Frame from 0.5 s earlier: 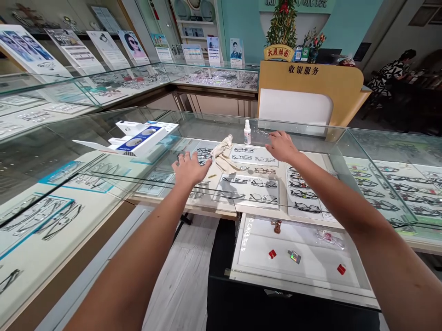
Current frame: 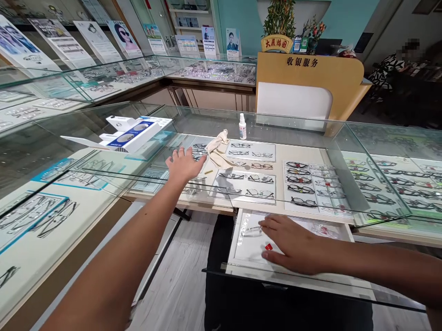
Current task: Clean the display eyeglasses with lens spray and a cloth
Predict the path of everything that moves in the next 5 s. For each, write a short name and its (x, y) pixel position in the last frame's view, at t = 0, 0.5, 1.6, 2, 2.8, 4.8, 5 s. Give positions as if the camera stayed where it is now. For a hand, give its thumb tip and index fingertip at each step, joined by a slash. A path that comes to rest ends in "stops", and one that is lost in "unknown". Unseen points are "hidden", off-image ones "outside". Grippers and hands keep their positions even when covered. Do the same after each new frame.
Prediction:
clear rimless eyeglasses: (253, 230) (256, 164) (258, 154) (262, 156) stops
white drawer with glass flap: (291, 253) (291, 253) (291, 253) (291, 253) (294, 244) hidden hidden
left hand: (205, 154)/(190, 148) (204, 154)/(190, 148) (202, 155)/(188, 149) (204, 154)/(189, 148) (216, 162)/(219, 154) unknown
right hand: (260, 254)/(255, 231) (258, 166)/(260, 159) (256, 147)/(259, 151) (249, 164)/(251, 166) (305, 249)/(309, 226) (285, 206)/(292, 178) (287, 204)/(291, 179)

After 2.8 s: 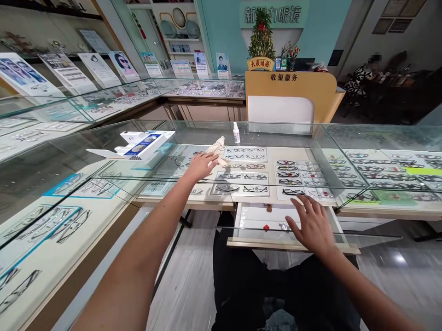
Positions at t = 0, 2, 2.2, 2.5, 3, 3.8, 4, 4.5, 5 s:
white and blue display stand: (143, 145) (143, 145) (143, 145) (143, 145) (143, 145) (127, 148) (103, 149) (97, 151) (97, 151)
cream cleaning cloth: (218, 152) (218, 152) (218, 152) (218, 152) (218, 152) (218, 152) (218, 152) (218, 152) (195, 151)
right hand: (289, 216)/(292, 201) (274, 189)/(277, 167) (275, 189)/(276, 168) (279, 184)/(281, 169) (287, 180)/(293, 171) (281, 176)/(288, 170) (282, 176)/(288, 170) (283, 176)/(288, 170) (278, 175)/(284, 169)

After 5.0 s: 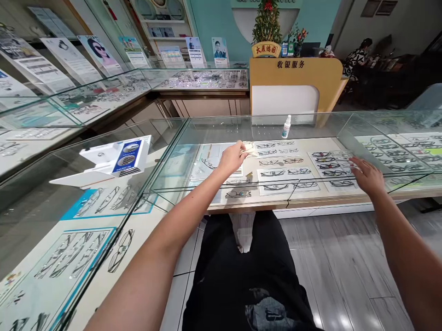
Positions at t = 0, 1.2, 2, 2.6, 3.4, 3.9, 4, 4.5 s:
cream cleaning cloth: (249, 149) (307, 132) stops
white drawer with glass flap: hidden (230, 210) (235, 232) stops
left hand: (246, 154)/(246, 150) (224, 208)/(224, 211) (228, 253)/(225, 264) (271, 200)/(274, 195) (272, 185)/(272, 184) (274, 184)/(275, 186) (275, 184)/(275, 186) (271, 184)/(273, 187)
right hand: (350, 165)/(348, 159) (305, 135)/(305, 139) (303, 137)/(304, 140) stops

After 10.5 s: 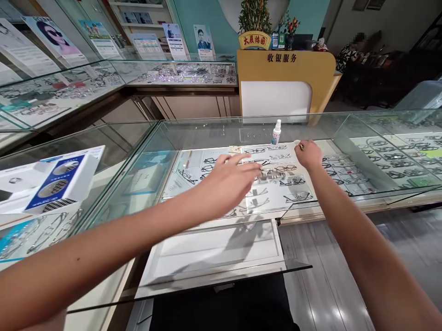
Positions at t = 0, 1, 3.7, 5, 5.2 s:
thin gold-framed eyeglasses: (269, 175) (253, 149) stops
thin dark-framed eyeglasses: hidden hidden (254, 186) (254, 140) (254, 145)
left hand: (249, 179)/(258, 183) (248, 152)/(251, 155) (271, 193)/(267, 181) (265, 150)/(255, 145) (267, 150)/(253, 149)

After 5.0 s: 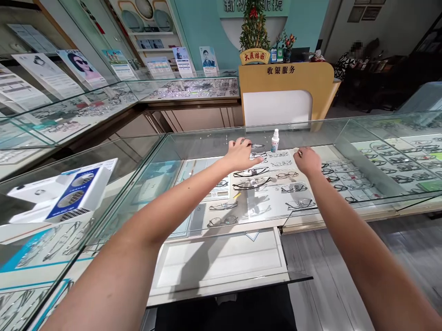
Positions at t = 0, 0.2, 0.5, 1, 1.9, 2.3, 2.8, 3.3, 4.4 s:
two thin metal-framed eyeglasses: (223, 213) (223, 213) (223, 213) (224, 213) (226, 213) (227, 211) (229, 230) (231, 250) (216, 182)
left hand: (264, 158)/(255, 153) (266, 158)/(253, 158) (264, 158)/(253, 157) (242, 231)/(234, 238) (224, 222)/(225, 210) (225, 217)/(225, 208) (223, 228)/(226, 223) (211, 257)/(227, 238) (208, 186)/(207, 184)

